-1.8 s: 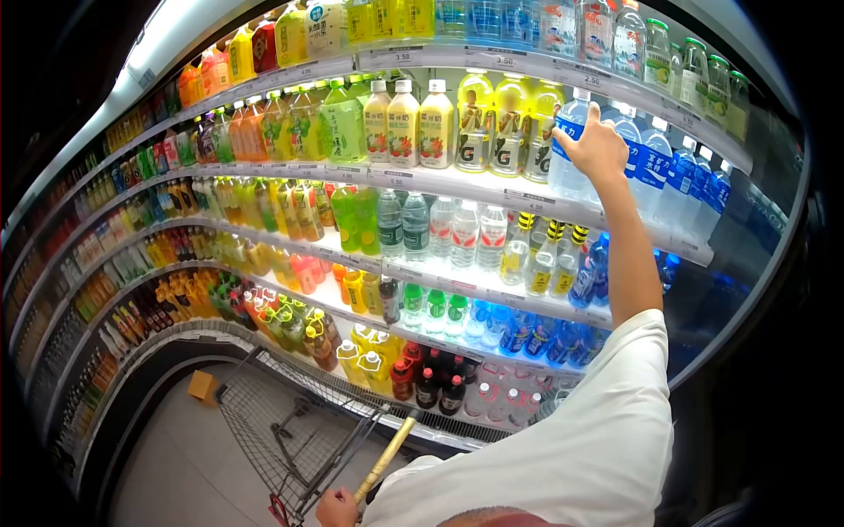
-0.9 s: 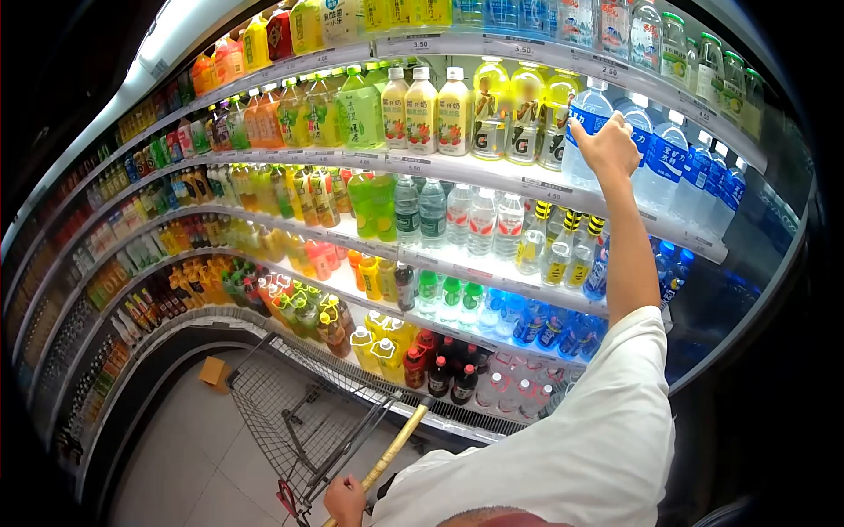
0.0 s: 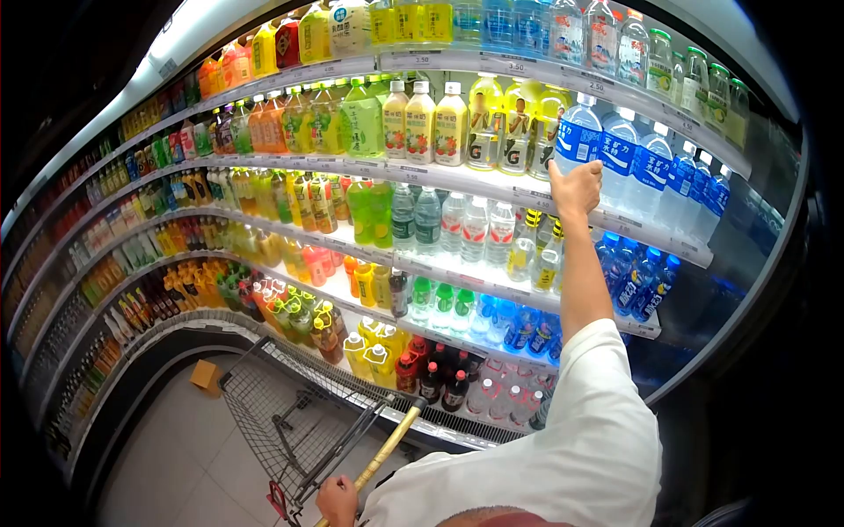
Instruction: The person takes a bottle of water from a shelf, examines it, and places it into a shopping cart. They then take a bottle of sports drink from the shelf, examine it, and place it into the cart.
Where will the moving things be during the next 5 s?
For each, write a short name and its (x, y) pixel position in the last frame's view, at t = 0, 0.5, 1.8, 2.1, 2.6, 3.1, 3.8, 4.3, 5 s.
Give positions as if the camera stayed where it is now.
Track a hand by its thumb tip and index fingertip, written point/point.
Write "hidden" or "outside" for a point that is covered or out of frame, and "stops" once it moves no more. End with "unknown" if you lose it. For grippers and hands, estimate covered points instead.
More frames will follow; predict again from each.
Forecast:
clear Pocari Sweat bottle with blue label: (576, 145) (581, 146) (573, 140) (574, 142) (570, 202) (466, 328) (368, 401) (315, 442) (273, 454)
left hand: (346, 478)/(343, 482) (344, 480)/(341, 487) (343, 479)/(341, 486) (341, 477)/(338, 485) (337, 476)/(334, 482) (347, 471)/(345, 481) (339, 412)/(331, 404) (296, 422)/(287, 429) (274, 442)/(249, 445)
right hand: (553, 164)/(598, 165) (562, 160)/(604, 162) (561, 152)/(599, 155) (567, 157)/(609, 160) (594, 219)/(583, 210) (466, 339)/(456, 324) (363, 404)/(360, 390) (386, 428)/(389, 421) (386, 438)/(398, 434)

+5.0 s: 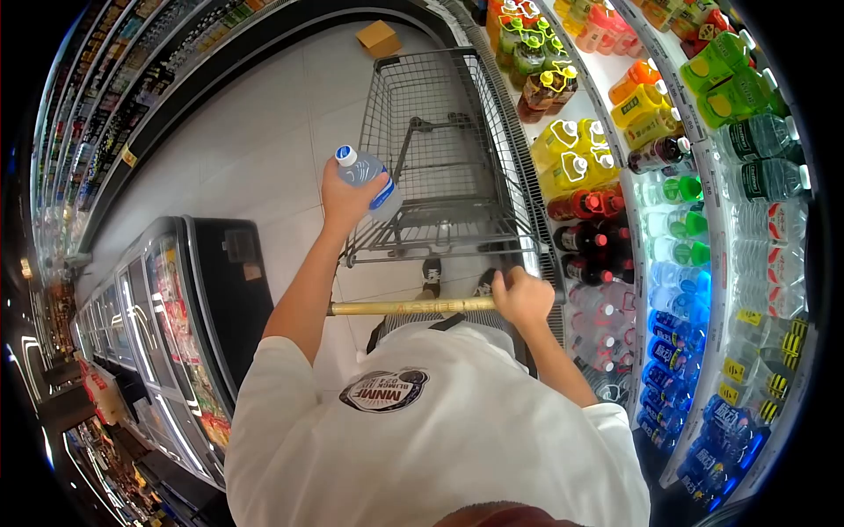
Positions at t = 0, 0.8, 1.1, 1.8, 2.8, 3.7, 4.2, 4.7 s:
clear Pocari Sweat bottle with blue label: (372, 184) (402, 184) (407, 198) (407, 201) (406, 190) stops
left hand: (383, 176)/(351, 158) (409, 183)/(401, 160) (414, 197)/(410, 177) (416, 207)/(403, 188) (416, 199)/(409, 186) (474, 239)/(464, 231) (477, 244)/(466, 237) (469, 238)/(463, 232)

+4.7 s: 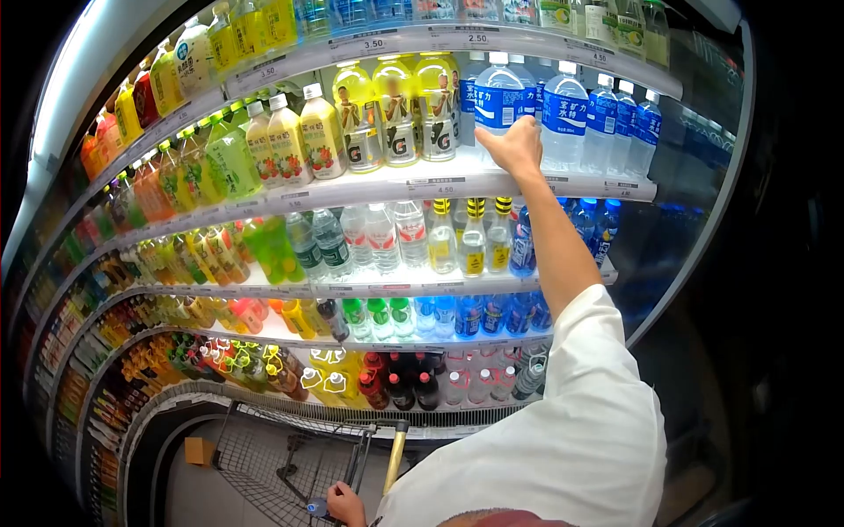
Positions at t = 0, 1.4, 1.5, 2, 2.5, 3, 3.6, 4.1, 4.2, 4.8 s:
clear Pocari Sweat bottle with blue label: (498, 108) (373, 429) (381, 439) (404, 444) (419, 434) (409, 433) (401, 439) (403, 444) stops
left hand: (341, 481)/(339, 483) (341, 443)/(382, 415) (349, 451)/(390, 423) (371, 455)/(411, 435) (382, 443)/(426, 428) (375, 443)/(416, 428) (369, 451)/(408, 432) (370, 457)/(408, 439) stops
right hand: (480, 132)/(523, 122) (393, 454)/(391, 411) (396, 453)/(387, 416) (406, 451)/(396, 431) (422, 444)/(411, 421) (413, 442)/(402, 422) (404, 449)/(396, 429) (405, 452)/(395, 433) (406, 452)/(396, 433) (411, 455)/(402, 435)

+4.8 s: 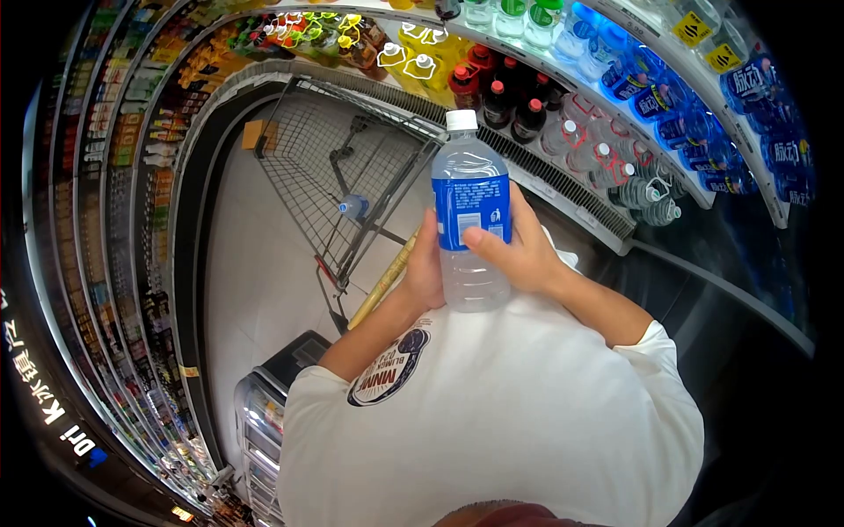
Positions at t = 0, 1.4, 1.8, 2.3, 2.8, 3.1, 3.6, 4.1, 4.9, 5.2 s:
clear Pocari Sweat bottle with blue label: (472, 213) (468, 204) (445, 211) (440, 209) (441, 205) (442, 204) (482, 183) (480, 189) (494, 189) (509, 190)
left hand: (418, 206)/(482, 198) (419, 194)/(480, 185) (399, 192)/(467, 183) (394, 191)/(459, 183) (401, 191)/(476, 197) (421, 192)/(487, 206) (433, 178)/(493, 185) (460, 191)/(514, 234) (444, 178)/(521, 208) (446, 184)/(520, 209)
right hand: (468, 234)/(473, 185) (476, 216)/(497, 167) (468, 225)/(487, 187) (463, 223)/(480, 185) (483, 203)/(479, 189) (479, 188)/(480, 172) (504, 140)/(472, 158) (535, 126)/(471, 149) (542, 106)/(480, 121) (553, 105)/(490, 119)

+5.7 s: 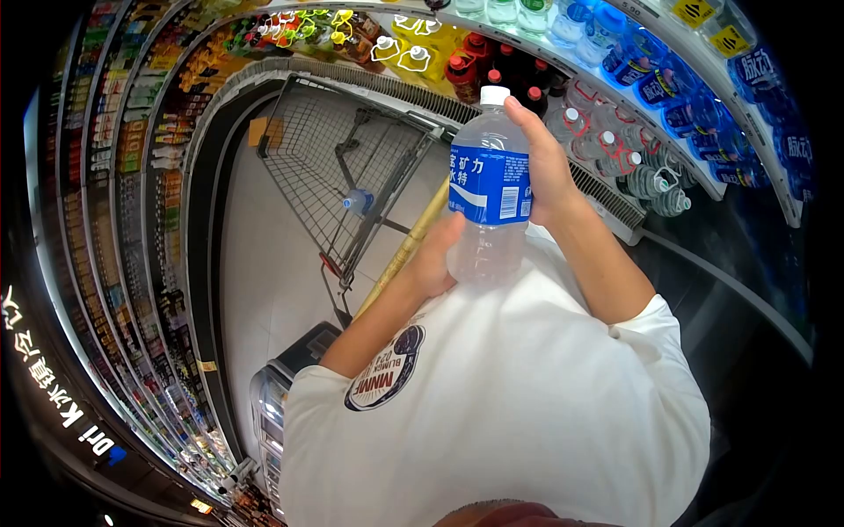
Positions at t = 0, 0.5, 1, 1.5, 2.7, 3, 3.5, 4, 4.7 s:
clear Pocari Sweat bottle with blue label: (489, 191) (484, 200) (480, 203) (476, 206) (461, 235) (446, 239) (449, 242) (451, 238) (448, 202)
left hand: (450, 205)/(498, 202) (430, 197)/(491, 201) (427, 197)/(499, 207) (423, 201)/(492, 206) (436, 204)/(502, 226) (449, 233)/(494, 274) (441, 242)/(494, 285) (441, 236)/(492, 283) (436, 204)/(485, 237)
right hand: (512, 99)/(475, 117) (503, 121)/(481, 143) (502, 131)/(478, 150) (480, 190)/(475, 140) (474, 205)/(460, 146) (463, 163)/(424, 153) (475, 154)/(429, 157) (478, 152)/(434, 150) (472, 109)/(436, 113)

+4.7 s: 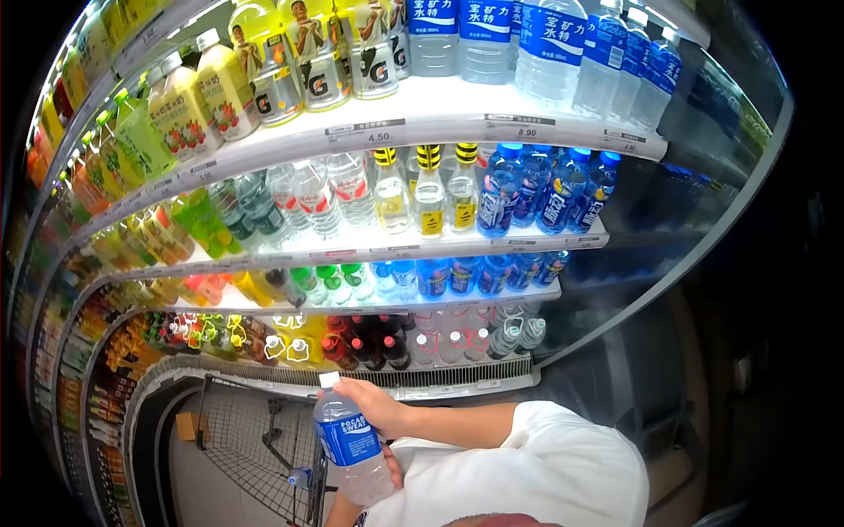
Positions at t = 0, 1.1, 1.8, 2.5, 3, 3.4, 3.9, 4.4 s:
clear Pocari Sweat bottle with blue label: (350, 441) (399, 395) (403, 404) (398, 426) (402, 435) (390, 435) (400, 402) (394, 398)
left hand: (346, 447)/(384, 451) (389, 401)/(421, 409) (392, 410)/(424, 415) (394, 432)/(427, 440) (402, 436)/(432, 451) (363, 428)/(428, 437) (425, 424)/(372, 390) (413, 422)/(362, 387)
right hand: (334, 386)/(318, 394) (406, 337)/(383, 350) (408, 347)/(389, 360) (401, 370)/(378, 380) (405, 382)/(381, 384) (396, 379)/(371, 385) (419, 341)/(382, 348) (408, 358)/(388, 348)

